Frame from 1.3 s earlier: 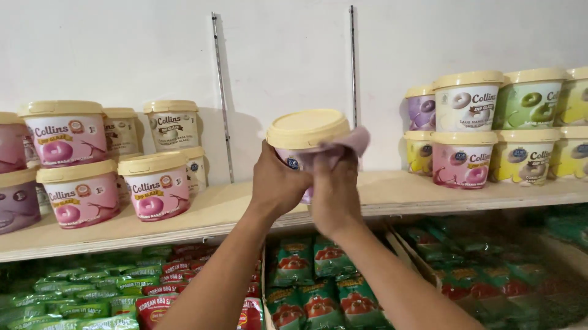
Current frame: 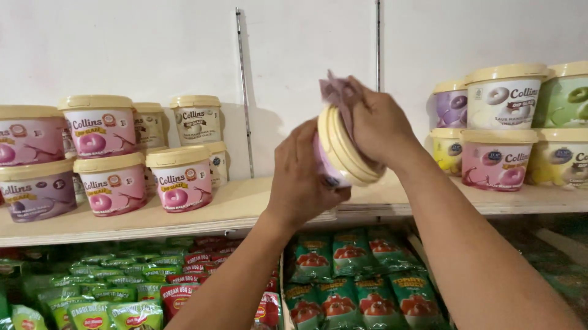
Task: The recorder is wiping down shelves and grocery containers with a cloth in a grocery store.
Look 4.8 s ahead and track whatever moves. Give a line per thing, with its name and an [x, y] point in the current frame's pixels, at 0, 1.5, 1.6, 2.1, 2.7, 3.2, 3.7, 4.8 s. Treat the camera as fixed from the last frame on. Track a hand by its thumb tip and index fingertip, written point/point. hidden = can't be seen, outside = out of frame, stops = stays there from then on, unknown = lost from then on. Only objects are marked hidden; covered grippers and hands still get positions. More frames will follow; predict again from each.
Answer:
lilac cleaning cloth: [338, 93] [327, 182] [294, 209] [281, 214] [267, 220] hidden hidden [376, 186]
pink Collins glaze tub: [345, 148] [287, 129] [261, 122] [163, 120] [159, 122] [142, 119] [150, 119] [177, 116]
left hand: [346, 182]/[321, 120] [282, 124]/[289, 118] [267, 113]/[262, 111] [186, 118]/[182, 111] [167, 117]/[161, 115] [168, 143]/[169, 138] [176, 145]/[160, 134] [342, 206]/[314, 183]
right hand: [344, 91]/[328, 97] [317, 180]/[315, 190] [307, 184]/[297, 180] [238, 204]/[247, 205] [242, 201]/[247, 203] [239, 198]/[246, 200] [247, 200]/[252, 202] [381, 175]/[396, 149]

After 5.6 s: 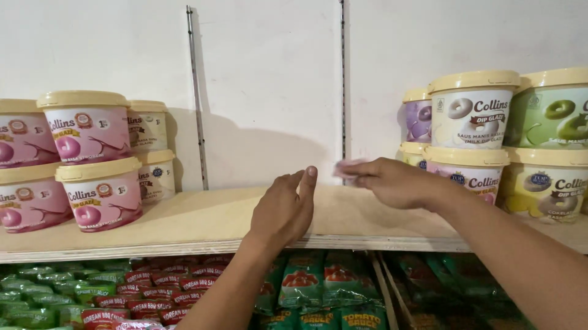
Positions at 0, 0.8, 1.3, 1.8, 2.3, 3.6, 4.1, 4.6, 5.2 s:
lilac cleaning cloth: [347, 169] [328, 173] [319, 176] [304, 231] [305, 238] [288, 172] [316, 153] [346, 133] [285, 94]
white Collins glaze tub: [471, 110] [471, 110] [471, 110] [471, 110] [471, 110] [332, 162] [338, 173] [340, 174] [327, 174]
left hand: [311, 170]/[303, 176] [297, 154]/[281, 165] [271, 155]/[259, 159] [319, 187]/[303, 187] [333, 211]/[309, 223] [261, 153]/[261, 148] [330, 135]/[324, 142] [353, 125]/[332, 143] [270, 77]/[271, 88]
right hand: [361, 188]/[343, 179] [304, 178]/[309, 179] [305, 191]/[306, 180] [328, 189]/[312, 176] [422, 165]/[512, 120] [320, 196]/[365, 165] [324, 203]/[346, 149] [336, 185]/[353, 152] [319, 203]/[338, 155]

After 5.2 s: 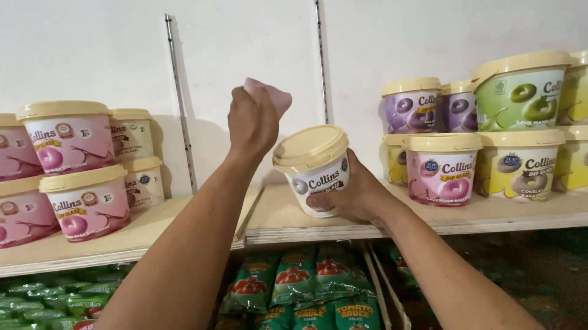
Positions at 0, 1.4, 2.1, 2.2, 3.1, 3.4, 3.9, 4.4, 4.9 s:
lilac cleaning cloth: [270, 97] [295, 126] [306, 112] [312, 111] [313, 152] [281, 145] [284, 139] [307, 133] [352, 126]
left hand: [254, 81]/[256, 92] [293, 99]/[279, 111] [303, 115]/[290, 133] [313, 112]/[301, 131] [301, 152]/[292, 169] [259, 146]/[262, 139] [274, 149]/[274, 142] [301, 143]/[295, 141] [339, 125]/[334, 119]
right hand: [309, 202]/[326, 154] [310, 207]/[327, 139] [308, 209]/[326, 138] [306, 207]/[327, 139] [307, 202]/[317, 149] [312, 200]/[329, 146] [305, 199]/[331, 144] [302, 196]/[319, 139] [303, 198]/[338, 145]

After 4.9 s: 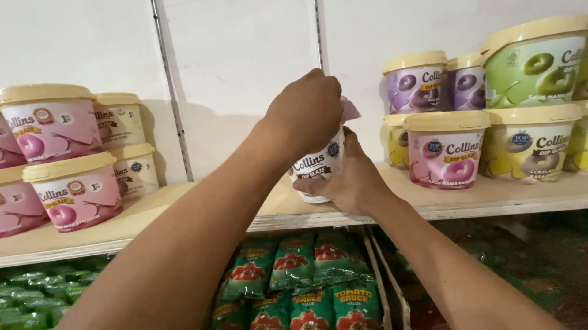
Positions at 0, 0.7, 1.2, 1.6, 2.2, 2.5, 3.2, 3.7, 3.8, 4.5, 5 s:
lilac cleaning cloth: [348, 110] [332, 104] [298, 110] [290, 110] [366, 151] [304, 159] [278, 158] [260, 157] [270, 151] [260, 151] [247, 157]
white Collins glaze tub: [317, 160] [313, 155] [308, 157] [312, 156] [324, 144] [323, 156] [318, 164] [318, 162] [320, 165] [315, 163] [301, 167]
left hand: [334, 109]/[329, 103] [317, 102]/[309, 116] [282, 119]/[273, 129] [279, 121]/[262, 138] [355, 145]/[344, 155] [296, 160]/[287, 157] [295, 161]/[293, 177] [308, 131]/[309, 162] [307, 133]/[308, 158] [300, 154]/[292, 168] [305, 155]/[303, 158]
right hand: [296, 187]/[334, 131] [303, 186]/[330, 132] [298, 189]/[333, 133] [299, 190]/[335, 131] [324, 189]/[337, 154] [314, 181]/[344, 142] [308, 177]/[341, 150] [316, 175]/[367, 133] [324, 160]/[366, 134] [315, 174]/[371, 116] [340, 159]/[364, 123]

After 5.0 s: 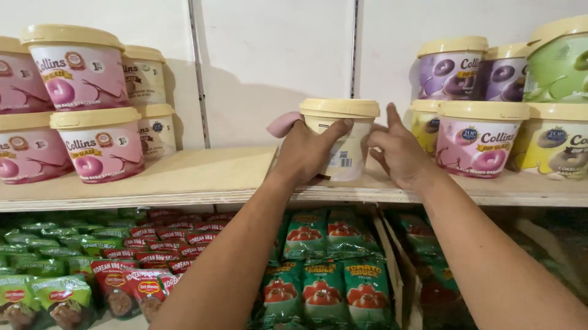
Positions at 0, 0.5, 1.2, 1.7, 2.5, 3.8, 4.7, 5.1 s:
lilac cleaning cloth: [284, 124] [275, 123] [166, 158] [144, 160] [137, 157] [149, 159] [290, 146] [320, 154]
white Collins glaze tub: [339, 138] [332, 138] [232, 143] [198, 134] [198, 131] [211, 129] stops
pink Collins glaze tub with blue badge: [479, 138] [479, 138] [479, 138] [479, 138] [479, 138] [479, 138] [479, 138] [455, 140]
left hand: [347, 126]/[339, 131] [301, 128]/[301, 132] [190, 178]/[173, 167] [143, 166]/[142, 171] [139, 171]/[135, 175] [149, 171]/[146, 176] [296, 144]/[274, 152] [303, 150]/[297, 146]
right hand: [372, 136]/[397, 103] [358, 147]/[386, 103] [232, 161]/[258, 106] [195, 150]/[226, 105] [205, 129]/[220, 103] [193, 175]/[211, 149] [427, 126]/[439, 105] [448, 143]/[463, 91]

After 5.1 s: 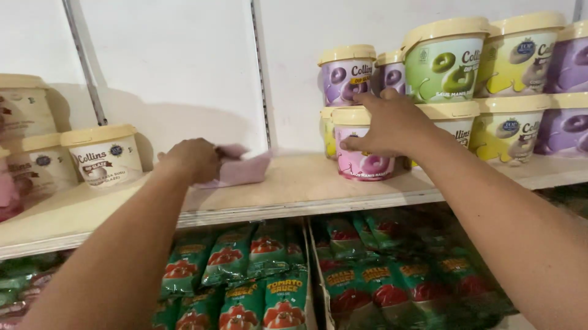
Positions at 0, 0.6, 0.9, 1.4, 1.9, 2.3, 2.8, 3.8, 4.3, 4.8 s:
lilac cleaning cloth: [239, 168] [261, 165] [285, 100] [280, 118] [308, 105] [328, 118] [338, 137] [316, 89] [368, 123] [340, 107]
pink Collins glaze tub with blue badge: [365, 144] [306, 148] [310, 148] [311, 136] [317, 135] [319, 131] [315, 126] [320, 127] [321, 124] [323, 147]
left hand: [217, 165]/[215, 161] [253, 155]/[263, 148] [277, 107]/[271, 103] [283, 116]/[276, 119] [304, 100]/[301, 106] [322, 115]/[322, 122] [322, 140]/[322, 139] [300, 84]/[305, 82] [355, 140]/[353, 129] [353, 114]/[326, 98]
right hand: [346, 149]/[359, 97] [313, 109]/[343, 70] [304, 156]/[308, 130] [310, 178]/[317, 109] [309, 176]/[327, 100] [314, 172]/[337, 102] [316, 175]/[308, 127] [310, 169]/[327, 100] [339, 153]/[327, 134] [328, 156]/[329, 118]

